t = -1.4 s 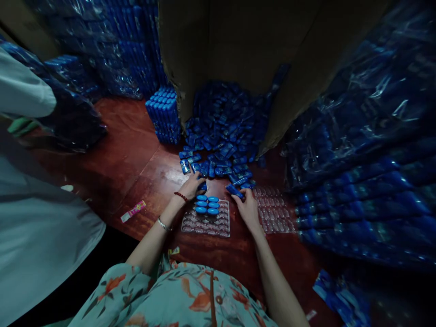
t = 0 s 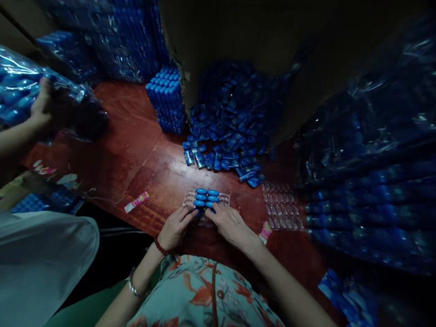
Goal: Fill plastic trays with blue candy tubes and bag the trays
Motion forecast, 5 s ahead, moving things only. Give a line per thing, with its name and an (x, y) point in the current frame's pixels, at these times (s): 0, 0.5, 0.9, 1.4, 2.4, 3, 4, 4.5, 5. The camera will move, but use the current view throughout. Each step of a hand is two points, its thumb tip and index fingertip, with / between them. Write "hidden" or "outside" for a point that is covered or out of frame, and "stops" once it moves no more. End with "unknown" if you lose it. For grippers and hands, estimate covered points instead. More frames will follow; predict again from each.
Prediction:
clear plastic tray: (206, 208) (213, 211) (214, 210) (213, 213) (213, 213) (216, 209) (217, 204) stops
blue candy tube: (199, 212) (206, 214) (208, 206) (213, 210) stops
blue candy tube: (210, 211) (217, 214) (220, 210) (228, 208) stops
blue candy tube: hidden hidden hidden (210, 154) (204, 177) (204, 218) (215, 210) (215, 212) (211, 212)
blue candy tube: hidden hidden hidden (219, 164) (224, 226) (220, 221) (222, 213) stops
left hand: (190, 219)/(201, 210) (199, 219)/(209, 214) (207, 221)/(213, 217) (218, 157)/(215, 147) (203, 171)/(201, 165) (200, 222)/(207, 218) (208, 218)/(214, 215) (204, 216)/(213, 210) (205, 212)/(213, 206)
right hand: (215, 216)/(205, 216) (224, 219)/(212, 212) (219, 218)/(212, 208) (219, 168)/(213, 158) (234, 232)/(218, 222) (225, 225)/(217, 216) (227, 219)/(220, 213) (223, 218)/(219, 208) (218, 221)/(211, 209)

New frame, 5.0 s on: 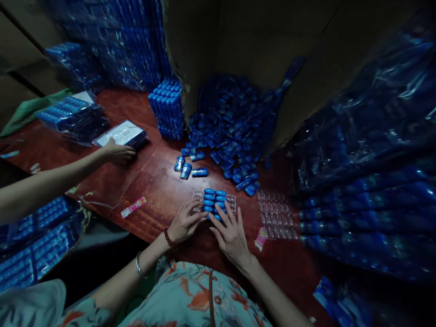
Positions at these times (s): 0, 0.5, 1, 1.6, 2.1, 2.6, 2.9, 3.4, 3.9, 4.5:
blue candy tube: (200, 173) (205, 174) (178, 202) (206, 230) (202, 230) (210, 227) (211, 227) (209, 218) (214, 215) (214, 215)
blue candy tube: (243, 184) (240, 186) (253, 214) (230, 235) (233, 235) (231, 231) (226, 230) (221, 224) (226, 219) (226, 219)
left hand: (202, 217)/(210, 212) (203, 176)/(204, 171) (183, 207)/(178, 197) (198, 239)/(208, 235) (196, 237)/(200, 230) (197, 236)/(210, 226) (205, 234)/(219, 227) (210, 230)/(214, 212) (200, 190)/(199, 178) (195, 173)/(195, 167)
right hand: (214, 226)/(208, 214) (244, 187)/(243, 180) (253, 217)/(255, 212) (242, 246)/(228, 238) (241, 250)/(234, 239) (241, 241)/(238, 231) (232, 236)/(221, 226) (232, 226)/(226, 214) (251, 191)/(259, 193) (255, 200)/(258, 194)

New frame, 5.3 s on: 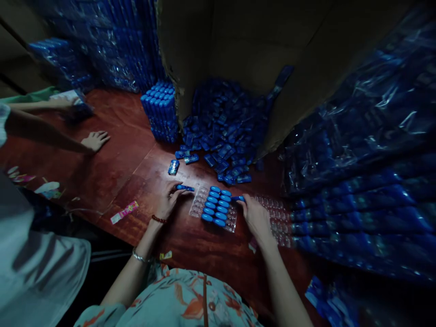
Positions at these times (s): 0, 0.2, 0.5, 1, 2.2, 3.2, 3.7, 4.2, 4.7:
blue candy tube: (185, 188) (197, 186) (204, 187) (204, 189) (205, 185) (205, 185) (205, 185) hidden hidden
blue candy tube: (238, 199) (237, 198) (237, 196) (236, 195) (236, 190) stops
blue candy tube: (174, 167) (174, 167) (174, 167) (174, 167) (174, 167) (187, 182) (198, 190) stops
blue candy tube: hidden hidden hidden hidden (251, 204) (235, 201) (233, 195) stops
left hand: (183, 188)/(183, 184) (195, 187)/(197, 182) (200, 189)/(206, 188) (200, 190)/(204, 193) (202, 191)/(204, 192) (188, 181)/(187, 178) (196, 191)/(200, 192) (203, 179)/(205, 179) (225, 163)/(226, 156)
right hand: (239, 200)/(241, 200) (238, 199)/(241, 200) (238, 197)/(240, 198) (238, 196)/(235, 195) (255, 204)/(254, 199) (238, 203)/(233, 198) (236, 198)/(229, 191) (240, 180)/(235, 180) (243, 174)/(243, 169)

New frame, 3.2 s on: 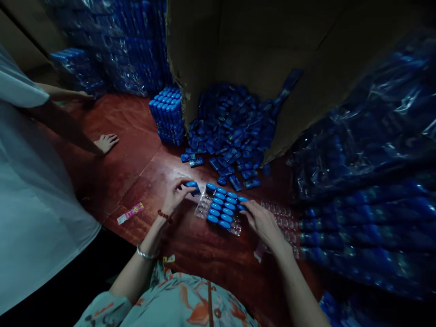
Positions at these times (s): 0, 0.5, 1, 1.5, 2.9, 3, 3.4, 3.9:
blue candy tube: (191, 186) (203, 194) (205, 192) (204, 192) hidden hidden hidden hidden
blue candy tube: hidden hidden hidden (226, 169) (199, 192) (196, 194) (201, 194) (201, 194)
blue candy tube: hidden hidden hidden (252, 178) hidden hidden (234, 205) (234, 205)
blue candy tube: hidden hidden hidden hidden hidden hidden (242, 169) (251, 214)
left hand: (192, 185)/(191, 182) (200, 196)/(205, 196) (208, 184)/(209, 184) (231, 167)/(231, 160) unknown
right hand: (243, 209)/(238, 204) (241, 204)/(234, 197) (246, 185)/(241, 185) (248, 180)/(249, 174) (233, 182)/(231, 181) (222, 175)/(226, 175) (239, 171)/(239, 169) (256, 217)/(257, 212)

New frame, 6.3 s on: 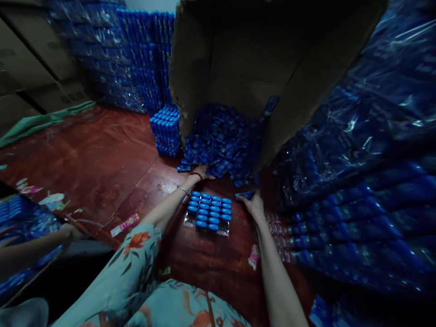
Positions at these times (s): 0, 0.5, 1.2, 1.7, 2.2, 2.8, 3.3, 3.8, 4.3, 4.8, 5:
blue candy tube: hidden (172, 198) (190, 213) (192, 208) (191, 206) (191, 206) hidden hidden hidden hidden hidden
blue candy tube: (244, 195) (233, 228) (224, 224) (223, 226) (223, 226) (223, 226) hidden hidden hidden hidden hidden
blue candy tube: hidden hidden hidden hidden (215, 172) (195, 171) (178, 223) (189, 214) (191, 213) stops
blue candy tube: hidden hidden hidden (242, 185) (234, 203) (224, 236) (221, 228) (222, 226) (223, 224) (223, 221) hidden
right hand: (239, 193)/(248, 190) (238, 233)/(235, 227) (229, 232)/(217, 228) (244, 198)/(237, 190) (232, 206)/(235, 198) (231, 241)/(228, 235) (223, 238)/(215, 238) (229, 236)/(214, 232) unknown

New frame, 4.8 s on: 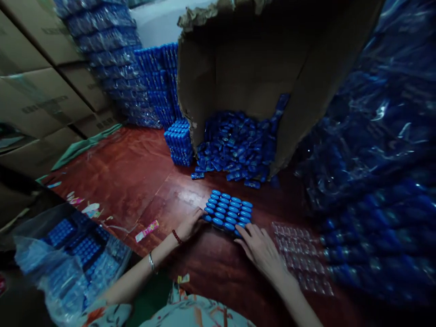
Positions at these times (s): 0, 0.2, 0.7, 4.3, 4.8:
clear plastic tray: (227, 215) (226, 214) (229, 213) (167, 130) (167, 130)
right hand: (239, 235)/(236, 226) (224, 231)/(222, 215) (212, 221)/(217, 200) (204, 224)/(203, 221) (203, 225)/(205, 219)

